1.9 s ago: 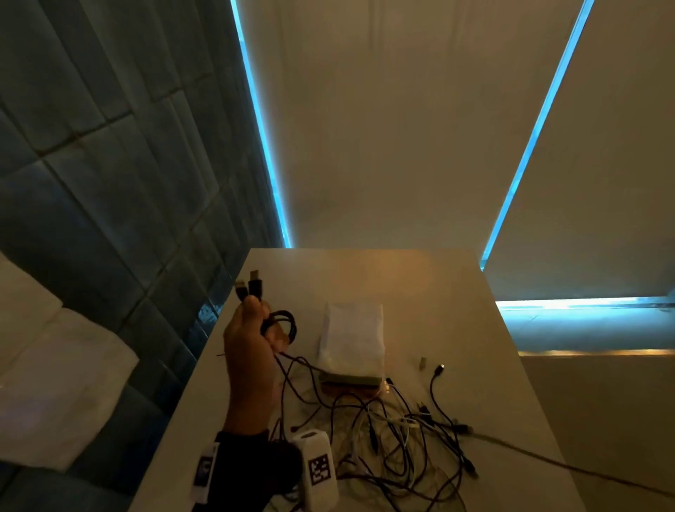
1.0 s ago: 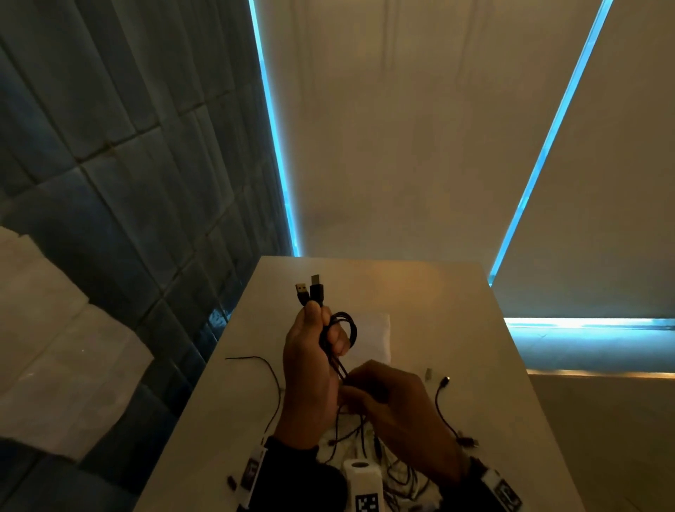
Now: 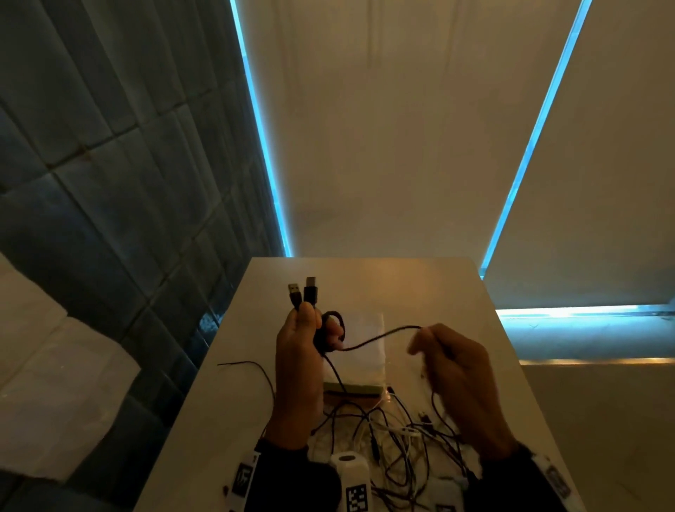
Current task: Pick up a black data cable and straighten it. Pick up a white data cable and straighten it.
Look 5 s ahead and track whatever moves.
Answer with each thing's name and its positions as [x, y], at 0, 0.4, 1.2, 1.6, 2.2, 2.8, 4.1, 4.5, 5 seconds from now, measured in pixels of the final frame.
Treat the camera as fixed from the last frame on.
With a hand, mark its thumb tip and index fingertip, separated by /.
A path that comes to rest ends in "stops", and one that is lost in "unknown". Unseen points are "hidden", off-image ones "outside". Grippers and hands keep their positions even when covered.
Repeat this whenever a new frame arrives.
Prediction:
bunch of black data cables: [327, 340] [334, 346] [350, 361] [332, 367] [319, 365] [338, 349] [340, 368] [329, 361] [315, 373]
white data cable: [392, 435] [392, 435] [392, 435] [392, 435] [392, 435] [399, 401] [379, 388] [337, 353] [332, 368]

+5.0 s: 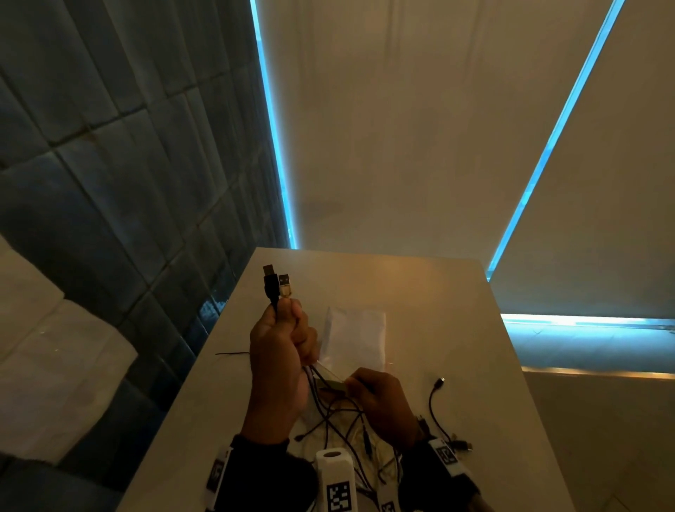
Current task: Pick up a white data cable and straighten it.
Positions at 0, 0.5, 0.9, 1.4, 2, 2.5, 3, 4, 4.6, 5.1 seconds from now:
bunch of black data cables: [313, 375] [304, 377] [307, 362] [312, 373] [309, 373] [289, 389] [318, 342] [290, 379] [294, 381] [314, 386]
white data cable: [331, 375] [330, 353] [325, 318] [323, 366] [327, 376] [358, 351] [321, 339] [305, 393] [327, 428] [322, 421]
black data cable: [431, 434] [431, 434] [431, 434] [431, 434] [431, 434] [431, 434] [431, 434] [431, 434] [421, 436] [430, 382]
left hand: [286, 300]/[302, 317] [279, 299]/[295, 314] [289, 300]/[306, 314] [285, 299]/[293, 315] [283, 300]/[291, 316] [286, 304]/[301, 332] [296, 288]/[312, 305] [251, 294]/[254, 310] [266, 292]/[276, 314] [313, 300]/[323, 320]
right hand: [348, 379]/[351, 397] [358, 355]/[356, 369] [343, 333]/[340, 351] [341, 371]/[342, 385] [351, 388]/[354, 404] [423, 361]/[422, 380] [321, 362]/[308, 371] [417, 404]/[427, 421] [420, 412]/[429, 417] [408, 323]/[409, 330]

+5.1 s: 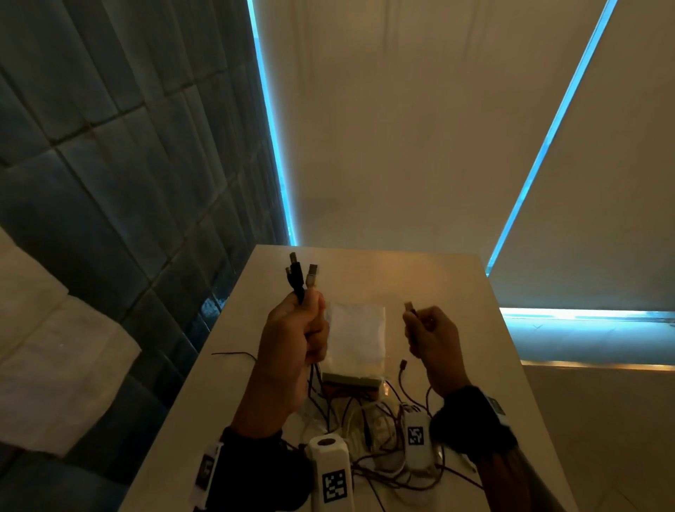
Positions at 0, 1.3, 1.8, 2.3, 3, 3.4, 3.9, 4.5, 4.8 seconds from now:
bunch of black data cables: [314, 375] [326, 360] [308, 378] [302, 382] [307, 365] [305, 377] [300, 374] [293, 380] [301, 364]
white data cable: [322, 406] [335, 406] [325, 399] [317, 388] [326, 403] [330, 412] [317, 405] [320, 414] [318, 412]
black data cable: [425, 364] [342, 336] [328, 360] [327, 367] [321, 339] [319, 354] [327, 358] [331, 322] [313, 307]
left hand: [313, 292]/[323, 311] [306, 295]/[327, 318] [279, 295]/[294, 316] [261, 292]/[280, 310] [273, 290]/[289, 308] [271, 292]/[284, 315] [269, 292]/[284, 314] [271, 285]/[286, 308] [280, 293]/[304, 303]
right hand: [406, 315]/[408, 322] [340, 329]/[337, 353] [344, 364]/[348, 381] [353, 367]/[358, 389] [327, 343]/[333, 367] [336, 355]/[342, 375] [352, 367]/[359, 386] [373, 326]/[367, 345] [335, 321]/[337, 345]

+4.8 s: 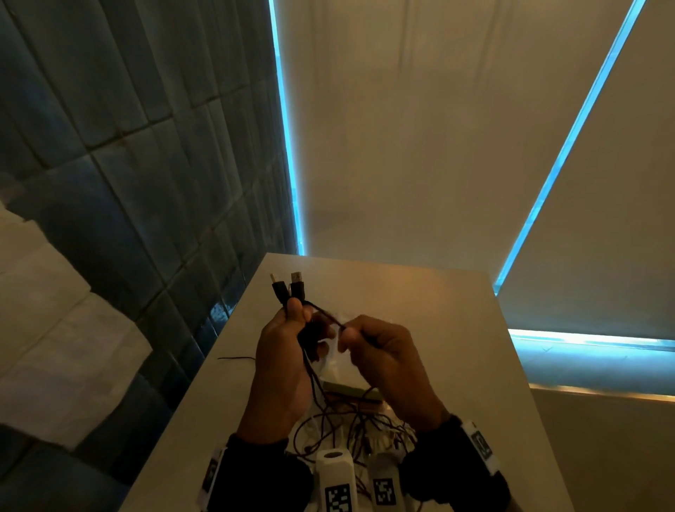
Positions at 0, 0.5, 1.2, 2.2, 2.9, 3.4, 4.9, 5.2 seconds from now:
bunch of black data cables: [310, 369] [309, 368] [300, 377] [312, 370] [304, 373] [293, 376] [308, 372] [303, 371]
white data cable: [325, 417] [332, 428] [311, 413] [334, 407] [318, 428] [305, 415] [319, 388] [317, 393]
black data cable: [325, 314] [319, 324] [316, 330] [310, 330] [322, 326] [310, 325] [321, 327] [317, 326]
left hand: [293, 299]/[315, 310] [270, 290]/[286, 312] [273, 295]/[289, 319] [285, 293]/[300, 312] [282, 294]/[296, 320] [269, 294]/[280, 318] [288, 298]/[301, 324] [282, 297]/[294, 322]
right hand: [345, 328]/[347, 352] [333, 362]/[337, 386] [354, 387]/[357, 407] [326, 352]/[330, 376] [340, 373]/[345, 394] [348, 383]/[353, 403] [340, 373]/[343, 392] [340, 378]/[342, 397]

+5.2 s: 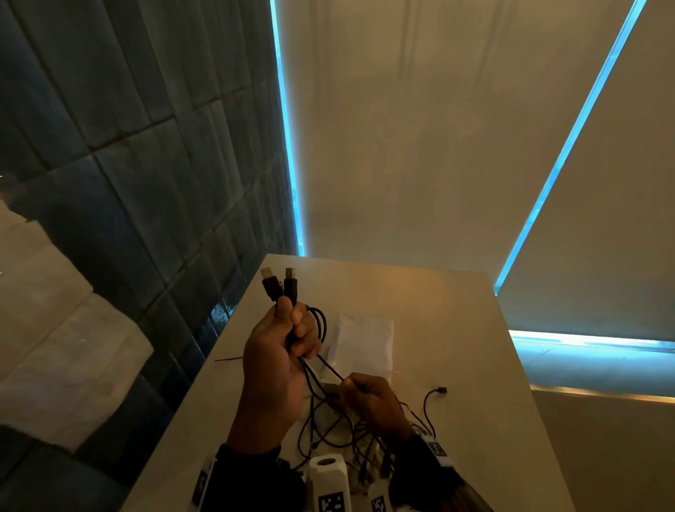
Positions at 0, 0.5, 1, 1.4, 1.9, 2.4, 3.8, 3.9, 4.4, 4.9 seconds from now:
white data cable: [322, 395] [332, 392] [343, 388] [337, 401] [328, 383] [341, 393] [318, 404] [325, 414] [321, 412] [312, 416]
black data cable: [321, 327] [322, 327] [336, 311] [327, 320] [322, 321] [317, 320] [324, 315] [326, 318] [325, 319] [315, 325]
left hand: [286, 299]/[299, 324] [289, 297]/[301, 323] [296, 303]/[309, 325] [293, 299]/[310, 314] [285, 298]/[298, 318] [278, 295]/[292, 317] [289, 291]/[300, 315] [289, 294]/[302, 317] [289, 295]/[299, 319] [284, 298]/[295, 320]
right hand: [342, 380]/[345, 399] [353, 390]/[353, 407] [356, 321]/[352, 338] [327, 354]/[332, 373] [337, 367]/[343, 383] [350, 380]/[351, 392] [328, 349]/[330, 372] [332, 353]/[336, 375] [335, 370]/[338, 385] [350, 350]/[346, 363]

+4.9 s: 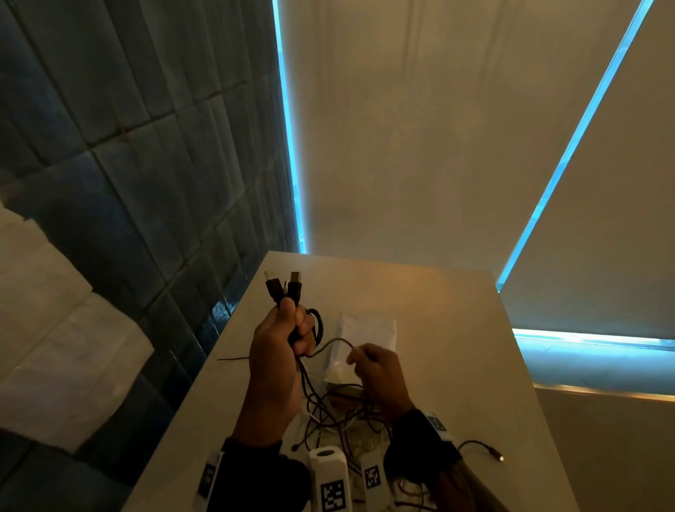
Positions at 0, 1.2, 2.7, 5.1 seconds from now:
bunch of black data cables: [303, 374] [315, 364] [314, 366] hidden
white data cable: [316, 420] [329, 411] [322, 423] hidden
left hand: [288, 299]/[300, 322] [283, 295]/[300, 318] [285, 297]/[316, 301] unknown
right hand: [354, 350]/[350, 364] [336, 349]/[341, 373] [327, 324]/[328, 347] unknown

